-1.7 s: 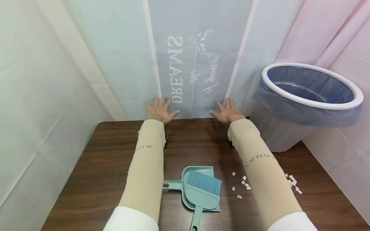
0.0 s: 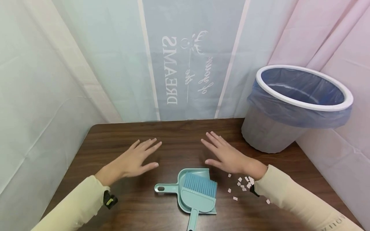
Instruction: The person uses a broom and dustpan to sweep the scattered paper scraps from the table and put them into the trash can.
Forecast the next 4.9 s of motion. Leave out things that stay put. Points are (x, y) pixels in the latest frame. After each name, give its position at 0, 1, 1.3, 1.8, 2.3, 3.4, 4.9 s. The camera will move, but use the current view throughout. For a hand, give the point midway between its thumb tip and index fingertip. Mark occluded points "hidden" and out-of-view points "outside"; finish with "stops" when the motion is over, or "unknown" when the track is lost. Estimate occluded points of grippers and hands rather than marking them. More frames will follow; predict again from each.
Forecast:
teal dustpan: (190, 191) (190, 191) (190, 191) (189, 185) (188, 182) (191, 189) (193, 187)
teal hand brush: (198, 196) (198, 196) (197, 191) (198, 192) (198, 186) (204, 168) (249, 156)
left hand: (162, 154) (177, 184) (176, 185) stops
right hand: (206, 151) (186, 223) (185, 229) outside (190, 215) (207, 163) (262, 145)

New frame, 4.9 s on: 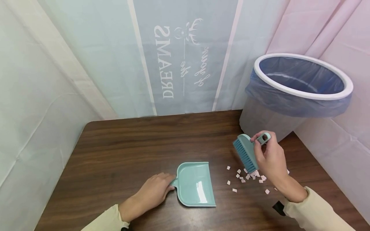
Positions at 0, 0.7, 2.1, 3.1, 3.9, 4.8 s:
teal hand brush: (249, 150) (254, 160) (233, 154) (228, 167) (237, 182) (236, 159)
pile of pale pink paper scraps: (245, 176) (243, 176) (230, 176) (230, 180) hidden (229, 179)
right hand: (262, 138) (265, 148) (243, 143) (235, 163) (240, 169) (246, 147)

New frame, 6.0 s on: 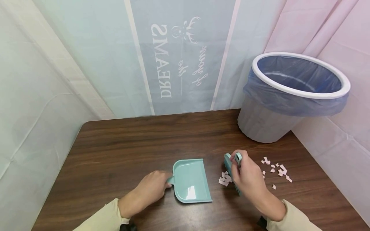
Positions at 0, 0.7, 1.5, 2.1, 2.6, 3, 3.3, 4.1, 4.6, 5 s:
teal dustpan: (188, 182) (188, 181) (187, 181) (189, 181) (189, 181) (189, 181) (188, 181) (189, 178) (188, 170) (191, 155)
teal hand brush: (231, 169) (213, 174) (202, 174) (216, 167) (226, 168) (240, 168) (249, 168) (269, 170) (275, 170) (274, 169)
pile of pale pink paper scraps: (225, 179) (209, 183) (189, 188) (189, 188) (189, 188) (189, 188) (189, 188) (189, 185) (188, 177) (191, 162)
left hand: (171, 187) (171, 187) (171, 187) (171, 188) (172, 188) (174, 186) (173, 184) (174, 181) (173, 173) (175, 159)
right hand: (238, 159) (219, 163) (210, 162) (224, 154) (235, 154) (252, 154) (264, 153) (287, 154) (293, 154) (293, 154)

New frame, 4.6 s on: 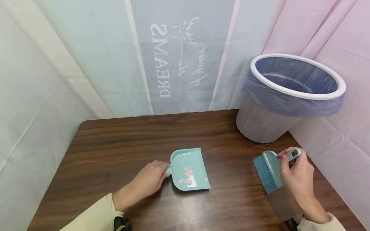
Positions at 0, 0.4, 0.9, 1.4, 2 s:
teal dustpan: (187, 169) (189, 154) (193, 132) (200, 111) (216, 73)
pile of pale pink paper scraps: (187, 176) (189, 161) (193, 139) (201, 118) (218, 81)
left hand: (172, 172) (174, 158) (177, 135) (183, 111) (198, 74)

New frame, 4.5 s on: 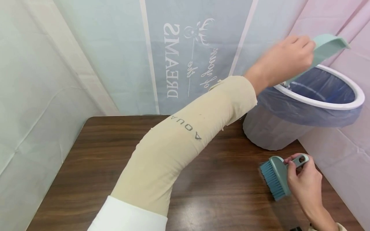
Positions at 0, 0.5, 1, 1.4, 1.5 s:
teal dustpan: (321, 53) (328, 58) (333, 55) (328, 51) (327, 48)
left hand: (309, 49) (313, 53) (322, 49) (313, 36) (309, 32)

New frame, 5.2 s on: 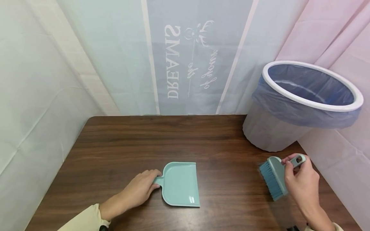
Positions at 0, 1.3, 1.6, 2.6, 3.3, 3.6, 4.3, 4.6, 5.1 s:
teal hand brush: (277, 175) (288, 171) (287, 175) (276, 173) (261, 172) (253, 171) (234, 173) (227, 172) (230, 160)
pile of pale pink paper scraps: hidden (273, 180) (273, 180) (269, 178) (254, 177) (246, 176) (228, 178) (221, 179) (220, 179)
right hand: (294, 160) (309, 156) (304, 162) (290, 161) (274, 159) (263, 159) (241, 161) (234, 160) (234, 152)

